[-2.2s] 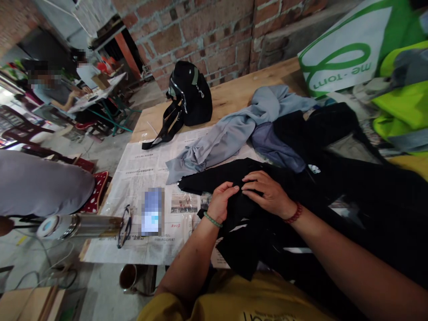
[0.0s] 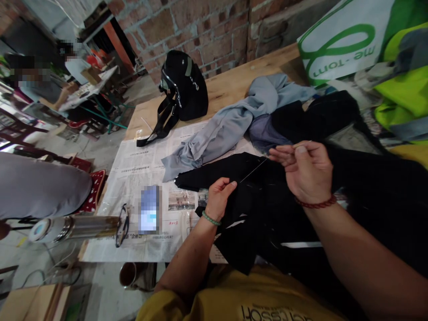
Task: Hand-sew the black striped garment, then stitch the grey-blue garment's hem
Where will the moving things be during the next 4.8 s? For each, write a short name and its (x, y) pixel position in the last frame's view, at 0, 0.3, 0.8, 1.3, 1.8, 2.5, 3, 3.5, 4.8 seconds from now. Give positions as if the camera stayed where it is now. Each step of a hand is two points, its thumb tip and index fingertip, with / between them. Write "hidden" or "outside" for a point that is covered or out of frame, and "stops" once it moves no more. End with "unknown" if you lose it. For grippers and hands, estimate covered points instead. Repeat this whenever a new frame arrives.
sewing needle with thread: (269, 157) (289, 146) (241, 182) (237, 186) (242, 186) (244, 187) (239, 184) (244, 183) (257, 171)
left hand: (237, 182)/(233, 184) (238, 183)/(233, 184) (232, 183)/(229, 180) (233, 185)/(234, 182) (238, 189)/(243, 187) (236, 190)/(243, 189) (235, 189)/(241, 188) (240, 189)/(243, 188) (244, 191)/(243, 191)
right hand: (299, 147)/(296, 147) (308, 151)/(302, 145) (245, 186)/(243, 189) (241, 190)/(241, 196) (242, 188)/(245, 194) (257, 176)/(250, 170) (243, 187)/(237, 184) (247, 177)/(247, 180) (258, 166)/(258, 167)

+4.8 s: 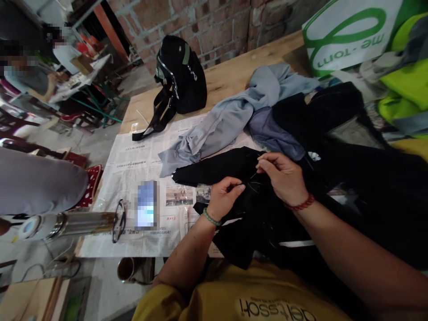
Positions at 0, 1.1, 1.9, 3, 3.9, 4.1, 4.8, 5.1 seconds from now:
black garment with white stripe: (282, 214) (282, 210) (289, 210) (321, 236) (330, 240) (340, 245) (332, 239) (332, 241)
sewing needle with thread: (257, 166) (295, 141) (275, 157) (276, 242) outside outside (285, 320) outside
left hand: (244, 186)/(242, 186) (240, 183)/(236, 181) (237, 187)/(239, 183) (230, 228)/(220, 213) (227, 232)/(219, 212) (226, 232)/(221, 213) (221, 227)/(224, 216) (237, 237)/(247, 226)
right hand: (259, 161)/(259, 161) (319, 139)/(310, 135) (284, 148)/(281, 148) (282, 240)/(277, 231) outside outside outside/(283, 317) outside/(304, 316)

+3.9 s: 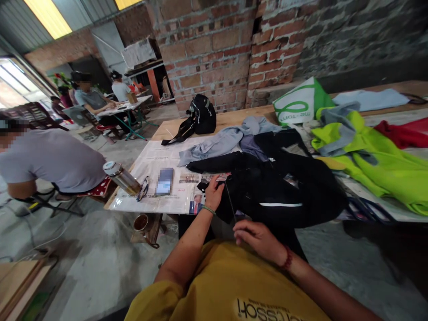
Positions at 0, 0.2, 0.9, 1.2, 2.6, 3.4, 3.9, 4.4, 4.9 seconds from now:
sewing needle with thread: (235, 226) (237, 224) (251, 215) (259, 211) (275, 200) (277, 208) (278, 213) (283, 172) (282, 172)
left hand: (225, 184)/(221, 175) (224, 185)/(222, 174) (221, 184)/(224, 178) (230, 189)/(236, 183) (242, 204)/(247, 202) (239, 201)/(244, 200) (208, 170)/(211, 160) (248, 189)/(247, 185) (215, 180)/(215, 181)
right hand: (239, 230)/(237, 233) (238, 230)/(236, 233) (254, 218)/(250, 218) (263, 212)/(259, 211) (278, 200)/(274, 202) unknown

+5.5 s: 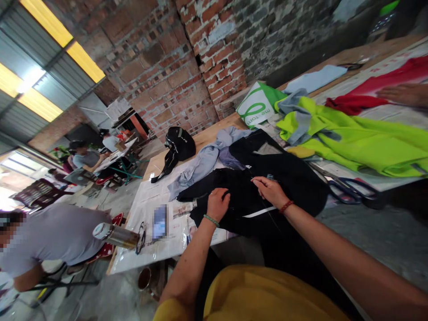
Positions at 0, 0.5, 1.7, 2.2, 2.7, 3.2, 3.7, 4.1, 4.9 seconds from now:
sewing needle with thread: (251, 180) (252, 185) (244, 189) (252, 179) (248, 186) (251, 185) (253, 187) (252, 186) (248, 193)
left hand: (227, 194)/(229, 190) (240, 196)/(242, 195) (238, 195)/(242, 195) (241, 195)/(242, 199) (209, 221)/(210, 221) (203, 214)/(200, 218) (201, 203)/(204, 200) (242, 197)/(244, 198) (243, 209)/(245, 200)
right hand: (254, 181)/(251, 182) (255, 187)/(251, 187) (248, 191)/(244, 191) (254, 184)/(250, 183) (250, 188)/(247, 189) (253, 187)/(250, 188) (254, 188)/(252, 188) (255, 187)/(252, 189) (252, 189)/(250, 188)

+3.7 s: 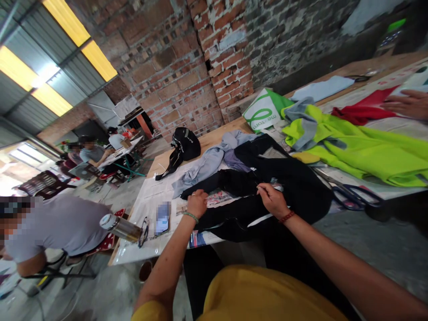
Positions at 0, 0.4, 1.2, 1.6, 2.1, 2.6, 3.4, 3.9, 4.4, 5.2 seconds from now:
black garment with white stripe: (262, 194) (261, 195) (257, 193) (256, 192) (255, 195) stops
sewing needle with thread: (257, 187) (257, 187) (253, 193) (253, 195) (246, 206) (247, 206) (245, 203) (245, 203) (244, 201) (238, 196)
left hand: (205, 201)/(209, 198) (246, 197)/(248, 198) (247, 208)/(250, 199) (241, 202)/(244, 198) (242, 207)/(244, 200) (242, 207)/(245, 201) (239, 205)/(242, 203) stops
right hand: (259, 188)/(256, 188) (260, 188)/(257, 189) (257, 190)/(255, 189) (255, 196)/(252, 195) (249, 210)/(247, 210) (250, 210)/(247, 210) (249, 208)/(247, 208) (247, 208)/(245, 206) (247, 207)/(244, 202) (240, 191)/(242, 195)

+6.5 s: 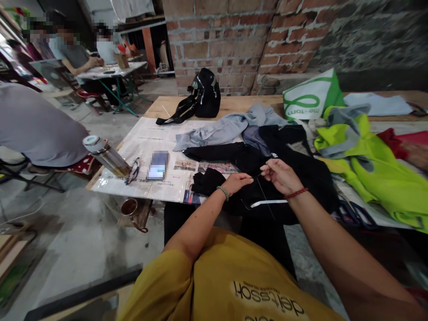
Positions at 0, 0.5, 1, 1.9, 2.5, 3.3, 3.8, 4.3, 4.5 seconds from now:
sewing needle with thread: (261, 170) (306, 157) (352, 139) (337, 126) (351, 126) (253, 169) (256, 177) stops
right hand: (268, 161)/(269, 164) (327, 150)/(329, 150) (362, 138)/(356, 135) (339, 126)/(338, 121) (356, 120)/(355, 115) (258, 170)/(251, 171) (262, 176)/(255, 179) stops

